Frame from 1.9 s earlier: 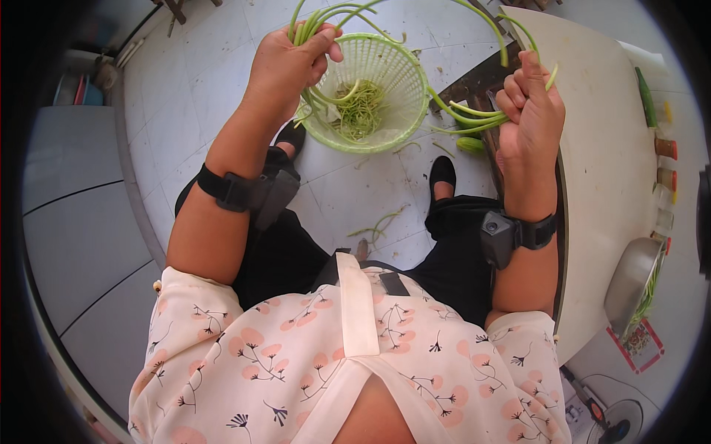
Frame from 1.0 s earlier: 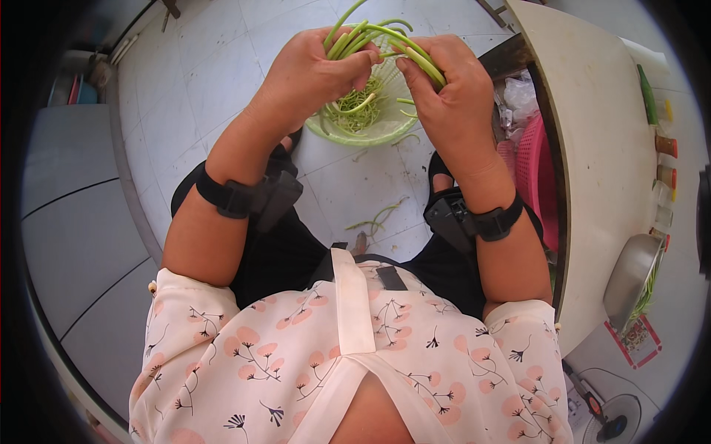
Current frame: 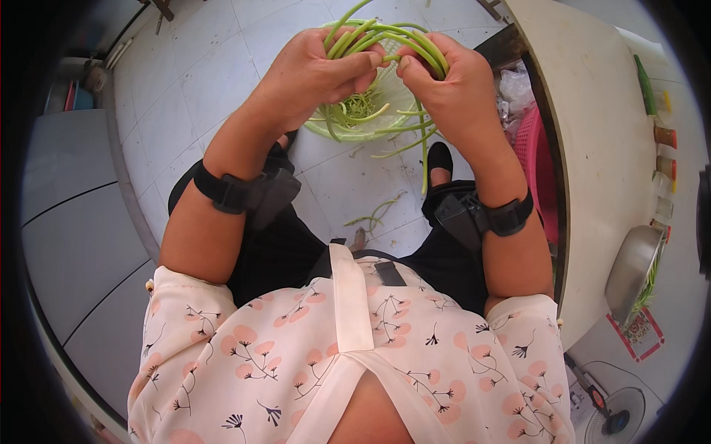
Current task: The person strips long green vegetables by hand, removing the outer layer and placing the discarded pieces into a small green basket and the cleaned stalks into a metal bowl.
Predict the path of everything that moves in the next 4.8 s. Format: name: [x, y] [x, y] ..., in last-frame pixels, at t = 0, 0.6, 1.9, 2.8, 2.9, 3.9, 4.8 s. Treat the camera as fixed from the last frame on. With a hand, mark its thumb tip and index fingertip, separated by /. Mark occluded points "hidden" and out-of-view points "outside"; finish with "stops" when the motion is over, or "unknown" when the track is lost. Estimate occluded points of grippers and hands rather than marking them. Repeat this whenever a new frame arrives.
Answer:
bunch of long green stalks: [343, 43] [336, 42] [324, 46] [336, 52] [336, 52] [337, 44] [337, 36]
bunch of long green stalks: [433, 62] [434, 63] [416, 61] [406, 71] [407, 71] [439, 61] [531, 100]
left hand: [380, 51]/[381, 55] [373, 48]/[377, 50] [364, 51]/[362, 53] [365, 56]/[373, 70] [365, 56]/[374, 70] [377, 36]/[382, 51] [373, 35]/[370, 34]
right hand: [408, 54]/[407, 51] [401, 61]/[396, 54] [393, 59]/[393, 62] [394, 69]/[395, 54] [394, 70]/[395, 54] [424, 37]/[417, 44] [575, 57]/[562, 46]

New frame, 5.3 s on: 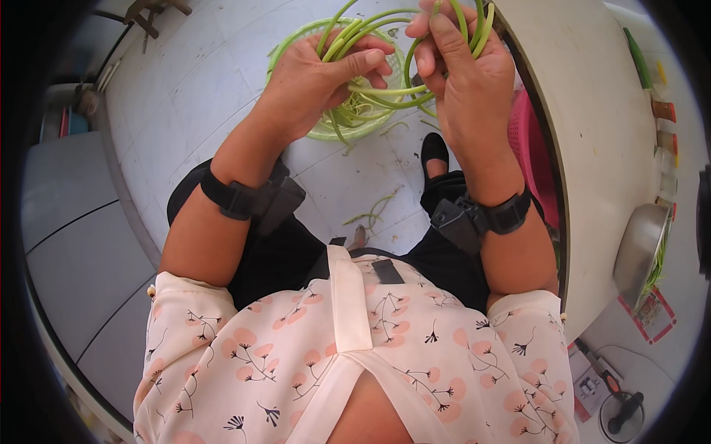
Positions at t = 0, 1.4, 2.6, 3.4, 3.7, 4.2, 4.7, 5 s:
bunch of long green stalks: [337, 48] hidden [360, 42] [303, 36] [305, 41] [300, 53] [303, 52] [333, 48]
bunch of long green stalks: [461, 50] [483, 69] [472, 45] [496, 42] [498, 34] [490, 36] [475, 34] [444, 36]
left hand: [383, 50]/[390, 50] [454, 24]/[431, 36] [397, 23]/[407, 46] [332, 11]/[353, 29] [328, 15]/[355, 35] [309, 7]/[348, 25] [332, 14]/[359, 35] [375, 39]/[383, 49]
right hand: [456, 17]/[444, 9] [512, 13]/[496, 14] outside outside outside outside [443, 4]/[432, 3] [405, 15]/[392, 15]

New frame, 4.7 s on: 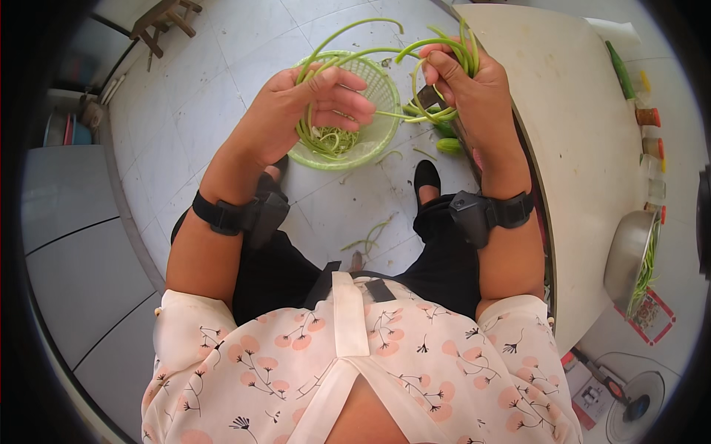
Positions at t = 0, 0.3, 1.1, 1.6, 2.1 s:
bunch of long green stalks: [308, 91] [335, 88] [332, 84] stops
bunch of long green stalks: [463, 73] [435, 77] [400, 92] [395, 98] [428, 78]
left hand: [335, 56]/[359, 75] [373, 81]/[380, 88] [364, 82]/[369, 87] [359, 85]/[362, 89] [359, 73]/[371, 87]
right hand: [435, 46]/[425, 45] [400, 58]/[389, 57] [392, 80]/[385, 63] [385, 89]/[380, 74] [391, 64]/[385, 60]

